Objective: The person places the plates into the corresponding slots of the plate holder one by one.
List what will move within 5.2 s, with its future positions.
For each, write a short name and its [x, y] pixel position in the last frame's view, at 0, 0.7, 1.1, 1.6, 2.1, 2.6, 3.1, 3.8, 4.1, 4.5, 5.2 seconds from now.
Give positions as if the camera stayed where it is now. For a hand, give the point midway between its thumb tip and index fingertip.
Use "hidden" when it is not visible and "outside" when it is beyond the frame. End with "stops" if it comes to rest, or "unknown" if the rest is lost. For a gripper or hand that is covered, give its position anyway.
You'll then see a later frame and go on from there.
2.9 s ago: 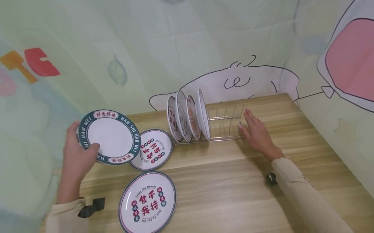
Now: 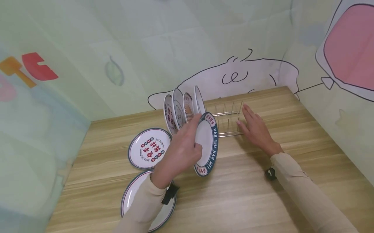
white plate with teal lettered rim: [206, 144] [211, 140] [214, 137] [215, 133] [217, 140] [216, 139] [216, 134] [217, 130] [218, 129] stops
left hand: [191, 128] [201, 124] [203, 124] [205, 118] [207, 115] [208, 111] [207, 106] [205, 99] stops

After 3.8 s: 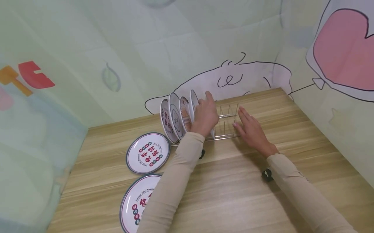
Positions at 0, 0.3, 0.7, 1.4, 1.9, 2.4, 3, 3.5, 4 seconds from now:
white plate with teal lettered rim: [212, 132] [213, 131] [213, 130] [214, 130] [213, 130] [214, 130] [207, 114] stops
left hand: [201, 102] [201, 101] [200, 101] [200, 100] [201, 105] [202, 106] [207, 107] [205, 113] [191, 126]

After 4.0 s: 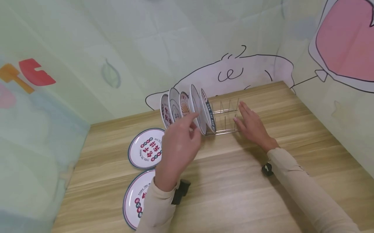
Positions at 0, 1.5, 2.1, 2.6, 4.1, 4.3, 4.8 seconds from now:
large white plate with red characters: [139, 197] [139, 197] [139, 197] [143, 195] [141, 187] [146, 180] [171, 176]
left hand: [191, 121] [128, 167] [135, 178] [139, 181] [133, 172] [138, 168] [162, 154]

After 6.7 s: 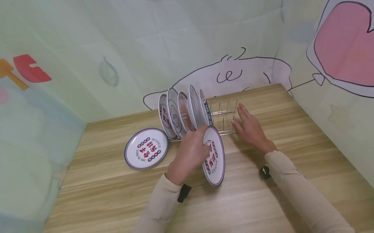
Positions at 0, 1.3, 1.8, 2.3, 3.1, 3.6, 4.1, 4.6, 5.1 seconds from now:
large white plate with red characters: [213, 156] [218, 135] [219, 130] [219, 125] [218, 121] stops
left hand: [199, 135] [205, 117] [207, 115] [208, 106] [208, 101] [208, 99] [208, 98] [207, 98] [209, 101]

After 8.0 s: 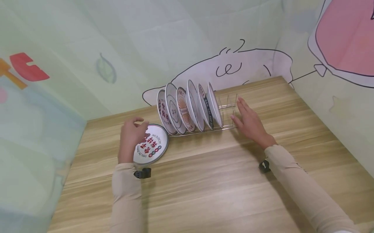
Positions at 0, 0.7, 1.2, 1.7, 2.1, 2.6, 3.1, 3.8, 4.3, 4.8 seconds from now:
small white plate with red characters: [150, 144] [150, 144] [150, 144] [150, 144] [150, 144] [147, 143] [148, 144] [142, 146] [139, 148] [139, 150]
left hand: [139, 120] [129, 134] [119, 137] [115, 139] [122, 142] [128, 144] [128, 146] [121, 147] [115, 146] [114, 142]

